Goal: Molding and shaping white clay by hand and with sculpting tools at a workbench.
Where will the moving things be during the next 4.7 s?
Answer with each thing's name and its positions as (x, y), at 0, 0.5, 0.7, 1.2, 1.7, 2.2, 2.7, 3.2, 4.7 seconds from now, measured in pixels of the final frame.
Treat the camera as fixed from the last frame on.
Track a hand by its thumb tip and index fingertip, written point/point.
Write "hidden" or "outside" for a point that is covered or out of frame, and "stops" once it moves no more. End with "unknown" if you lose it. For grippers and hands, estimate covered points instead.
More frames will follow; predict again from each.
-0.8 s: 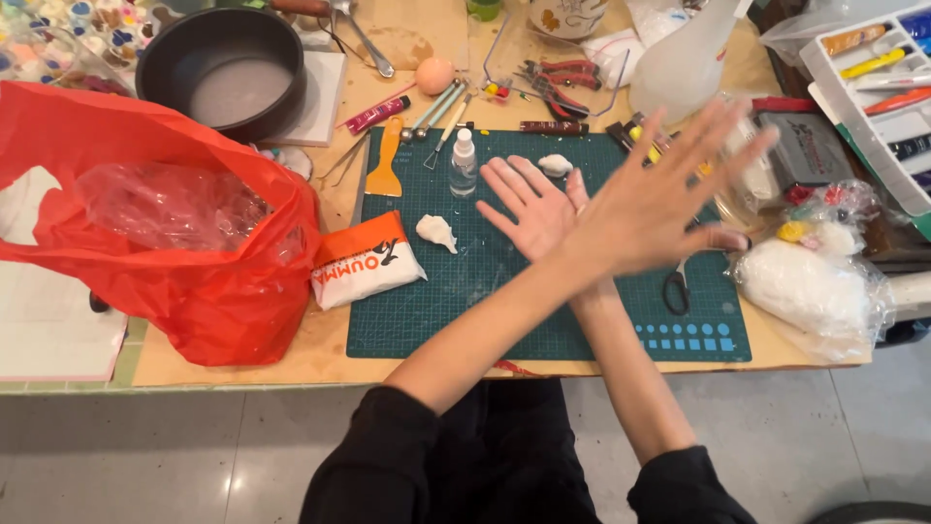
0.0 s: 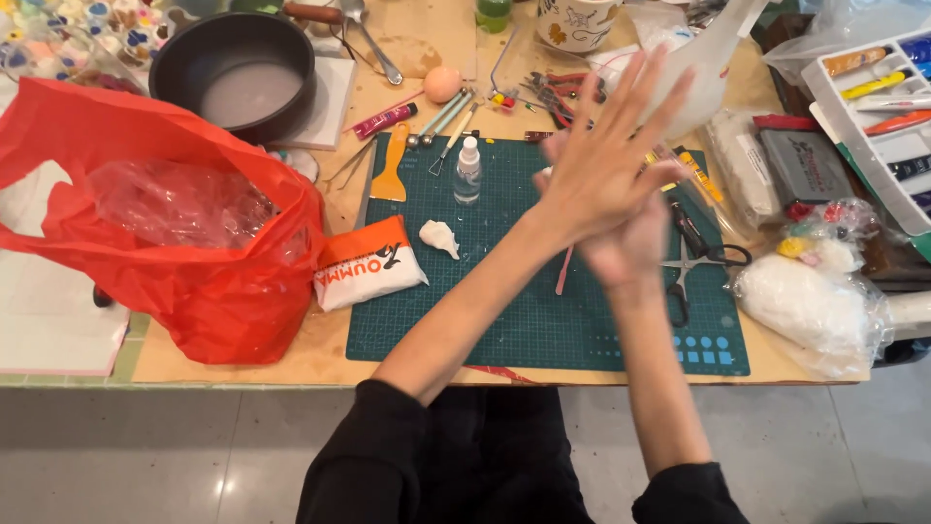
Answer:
small white clay ball: hidden hidden hidden hidden hidden hidden hidden (625, 212) (592, 189)
left hand: (686, 178)/(687, 76) (695, 282)/(713, 179) (720, 219)/(725, 106) (698, 235)/(721, 152) (717, 324)/(745, 197) (749, 274)/(767, 133) (651, 183)/(617, 74) (615, 207)/(592, 122) (575, 106)/(590, 58)
right hand: (672, 154)/(599, 113) (692, 176)/(615, 130) (676, 179)/(586, 145) (721, 176)/(634, 114) (687, 176)/(610, 135) (662, 182)/(576, 143) (722, 175)/(627, 106) (713, 176)/(653, 103) (629, 157)/(573, 129)

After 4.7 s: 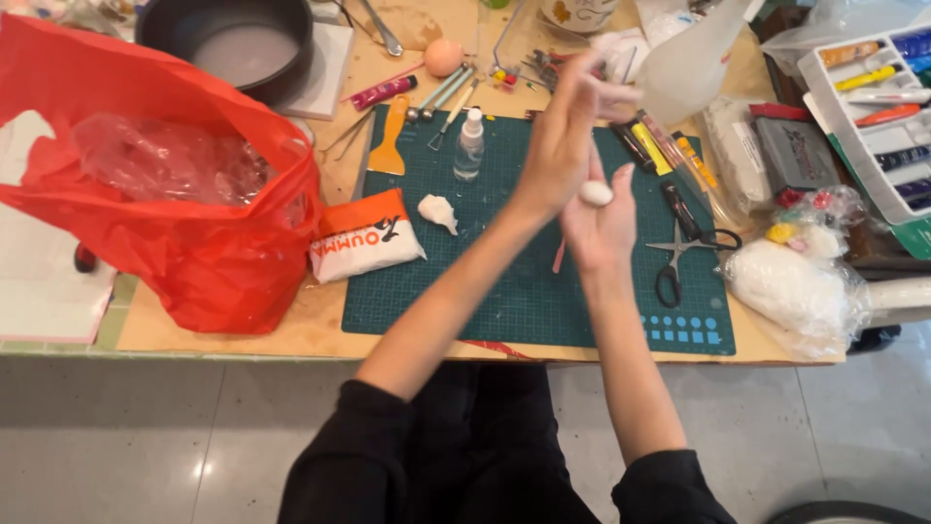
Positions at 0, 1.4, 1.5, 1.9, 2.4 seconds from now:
small white clay ball: (595, 192) (538, 232) stops
left hand: (593, 108)/(609, 62) (530, 165)/(533, 167) (529, 165)/(533, 167) (532, 182)/(534, 184) (536, 230)/(539, 223)
right hand: (633, 164)/(580, 131) (542, 241)/(537, 223) (540, 242)/(534, 225) (537, 250)/(534, 214) (544, 251)/(546, 216)

